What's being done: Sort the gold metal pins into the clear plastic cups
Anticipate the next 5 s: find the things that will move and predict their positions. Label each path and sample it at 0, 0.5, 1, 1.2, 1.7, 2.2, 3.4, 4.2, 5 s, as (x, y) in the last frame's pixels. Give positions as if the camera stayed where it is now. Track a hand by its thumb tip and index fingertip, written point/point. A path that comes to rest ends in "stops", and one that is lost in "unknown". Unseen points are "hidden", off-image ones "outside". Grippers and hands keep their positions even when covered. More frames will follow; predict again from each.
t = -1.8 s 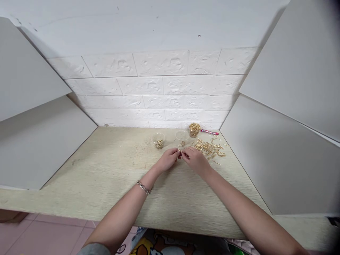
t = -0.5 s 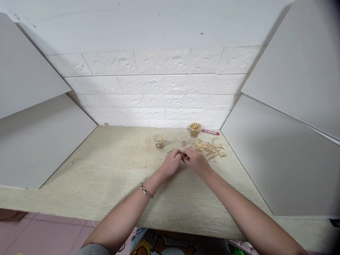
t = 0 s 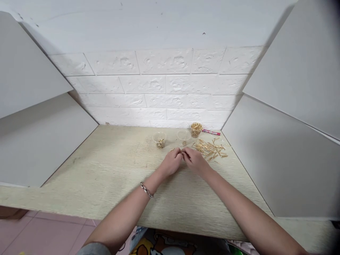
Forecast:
left hand: (180, 154)/(180, 158) (179, 149)/(178, 155) (179, 149)/(179, 156) (179, 149)/(179, 156) (180, 147)/(180, 155) (183, 157)/(181, 157) (181, 154)/(181, 158) stops
right hand: (183, 154)/(182, 157) (185, 149)/(184, 151) (189, 135)/(189, 132) (189, 137)/(188, 133) (182, 151)/(179, 151) (184, 151)/(181, 152) (184, 153)/(182, 153) stops

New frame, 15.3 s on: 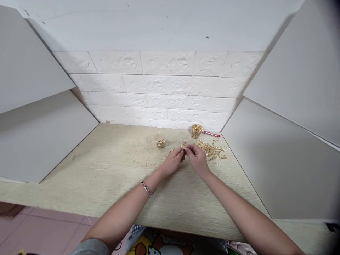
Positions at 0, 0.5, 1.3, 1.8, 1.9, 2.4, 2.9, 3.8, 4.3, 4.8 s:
small gold metal pin: (184, 149) (183, 149) (184, 149) (184, 149) (184, 149) (182, 148) (183, 148) (184, 149) (173, 153) (174, 153)
left hand: (184, 151)/(184, 158) (184, 151)/(183, 158) (184, 151)/(183, 158) (184, 151)/(184, 159) (184, 151)/(184, 159) (184, 151)/(184, 157) (184, 152)/(185, 155) (182, 147)/(183, 159) (174, 143)/(174, 149) (177, 144)/(176, 153)

